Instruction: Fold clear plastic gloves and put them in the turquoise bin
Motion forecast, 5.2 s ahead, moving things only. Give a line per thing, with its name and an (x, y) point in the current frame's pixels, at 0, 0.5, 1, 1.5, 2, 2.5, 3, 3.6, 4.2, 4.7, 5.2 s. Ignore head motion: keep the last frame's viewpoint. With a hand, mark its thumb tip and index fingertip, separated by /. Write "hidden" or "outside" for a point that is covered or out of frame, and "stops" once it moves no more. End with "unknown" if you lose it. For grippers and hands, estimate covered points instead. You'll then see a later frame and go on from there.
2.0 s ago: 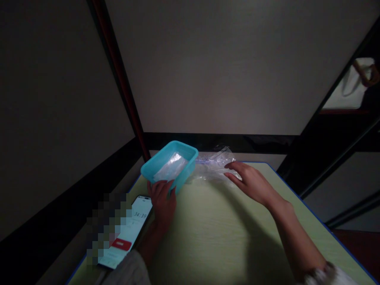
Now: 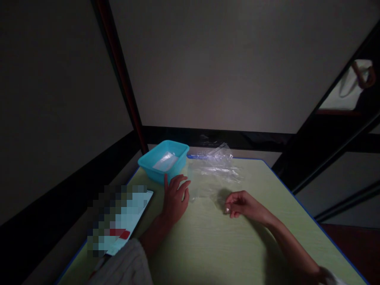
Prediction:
clear plastic glove: (209, 192) (211, 204) (209, 202) (205, 209) (209, 202) (215, 208) (220, 205) (213, 206) (209, 207) (208, 209) (210, 211)
left hand: (185, 188)/(191, 184) (200, 207)/(204, 200) (202, 197)/(199, 202) (196, 189)/(194, 192) (184, 185)/(196, 187) (200, 198)/(197, 201) (199, 193)/(189, 199) (188, 195)/(187, 187) (218, 231)/(227, 217) (222, 245)/(228, 220) (220, 263)/(229, 231)
right hand: (223, 207)/(227, 209) (223, 204)/(225, 210) (223, 211)/(214, 193) (219, 202)/(220, 210) (223, 189)/(225, 198) (224, 202)/(227, 187) (235, 194)/(236, 170) (232, 194)/(233, 180) (233, 196)/(226, 186) (233, 197)/(227, 187) (238, 194)/(232, 186)

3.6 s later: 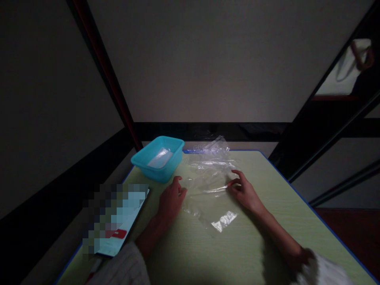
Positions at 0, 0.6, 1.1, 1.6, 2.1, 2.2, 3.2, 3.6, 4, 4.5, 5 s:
clear plastic glove: (210, 199) (206, 200) (206, 203) (207, 204) (206, 213) (207, 214) (206, 218) (207, 218) (208, 218) (209, 221) (209, 222)
left hand: (185, 190)/(183, 183) (215, 224)/(225, 210) (220, 237)/(226, 212) (218, 254)/(227, 223) (222, 244)/(224, 238) (225, 252)/(230, 237) (230, 273)/(235, 243) (230, 274)/(238, 243) (231, 279)/(239, 248) (191, 194)/(195, 189) (193, 193)/(194, 191)
right hand: (229, 187)/(229, 172) (230, 189)/(223, 179) (230, 189)/(224, 180) (235, 186)/(229, 178) (232, 187)/(228, 188) (233, 187)/(227, 189) (217, 212)/(197, 204) (216, 191)/(209, 177) (219, 193)/(210, 180) (220, 193)/(211, 189) (211, 204)/(201, 200)

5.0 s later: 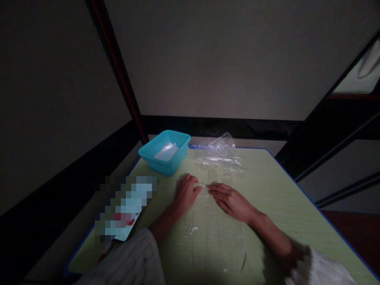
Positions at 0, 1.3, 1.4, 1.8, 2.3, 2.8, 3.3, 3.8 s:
left hand: (198, 187)/(199, 186) (193, 181)/(195, 179) (190, 179)/(193, 178) (209, 197)/(215, 193) (226, 221)/(221, 195) unknown
right hand: (216, 199)/(206, 195) (216, 199)/(206, 195) (215, 199)/(206, 195) (238, 185)/(237, 190) (227, 200)/(234, 198) (226, 197)/(229, 183) (236, 192)/(237, 178) (242, 190)/(241, 171)

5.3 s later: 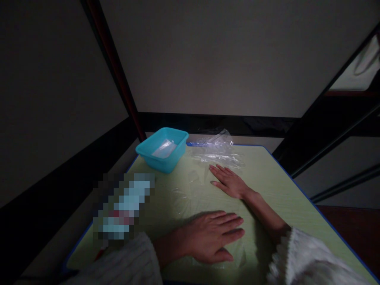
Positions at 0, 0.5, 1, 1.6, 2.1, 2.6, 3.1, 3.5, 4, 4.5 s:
left hand: (236, 262)/(244, 232) (236, 263)/(243, 232) (222, 221)/(226, 201) (206, 197)/(207, 182) (206, 196)/(206, 181) (206, 197)/(206, 181) (201, 201)/(206, 188) (206, 227)/(206, 195) (215, 249)/(220, 223) (213, 244)/(219, 218)
right hand: (212, 184)/(208, 169) (208, 192)/(201, 177) (214, 181)/(207, 171) (213, 184)/(209, 172) (215, 184)/(212, 171) (219, 184)/(216, 170) (218, 198)/(211, 186) (218, 219)/(212, 189) (228, 265)/(205, 210) (243, 278)/(210, 224)

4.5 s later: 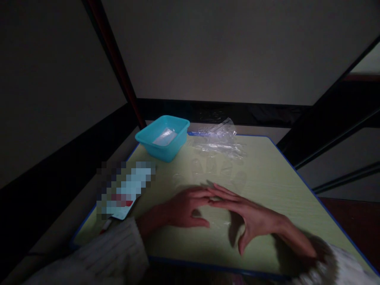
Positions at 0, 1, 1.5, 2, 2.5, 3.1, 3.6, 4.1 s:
clear plastic glove: (211, 197) (211, 199) (211, 198) (210, 199) (209, 197) (209, 196) (211, 185) (216, 180)
left hand: (211, 228)/(218, 205) (207, 203)/(210, 208) (208, 207)/(211, 210) (206, 210)/(212, 212) (208, 210)/(213, 212) (207, 201)/(214, 207) (197, 211)/(205, 199) (199, 190)/(199, 198)
right hand: (238, 258)/(209, 210) (242, 254)/(238, 245) (243, 241)/(242, 248) (239, 239)/(240, 245) (233, 220)/(229, 223) (224, 199)/(226, 199) (234, 180)/(237, 181) (228, 190)/(234, 183)

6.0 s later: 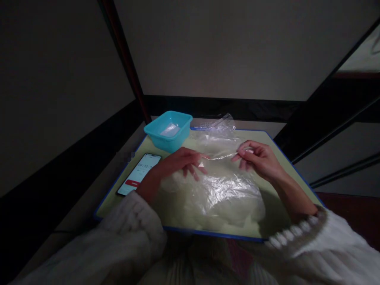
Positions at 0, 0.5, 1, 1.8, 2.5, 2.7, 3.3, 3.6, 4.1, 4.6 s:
clear plastic glove: (223, 188) (217, 190) (217, 193) (216, 193) (215, 193) (213, 192) (209, 186) (208, 184) (208, 186) (210, 184)
left hand: (205, 157)/(210, 159) (199, 158)/(200, 158) (202, 163)/(208, 156) (207, 167)/(204, 155) (196, 163)/(199, 156) (196, 162)/(197, 154) (197, 163)/(199, 154) (202, 166)/(205, 155) (197, 164)/(198, 154) (213, 180)/(217, 170)
right hand: (237, 151)/(239, 153) (225, 156)/(227, 155) (221, 163)/(214, 159) (217, 170)/(218, 156) (226, 162)/(219, 156) (227, 161)/(220, 156) (214, 190)/(206, 190) (208, 203)/(196, 195) (225, 165)/(219, 161) (226, 165)/(221, 160)

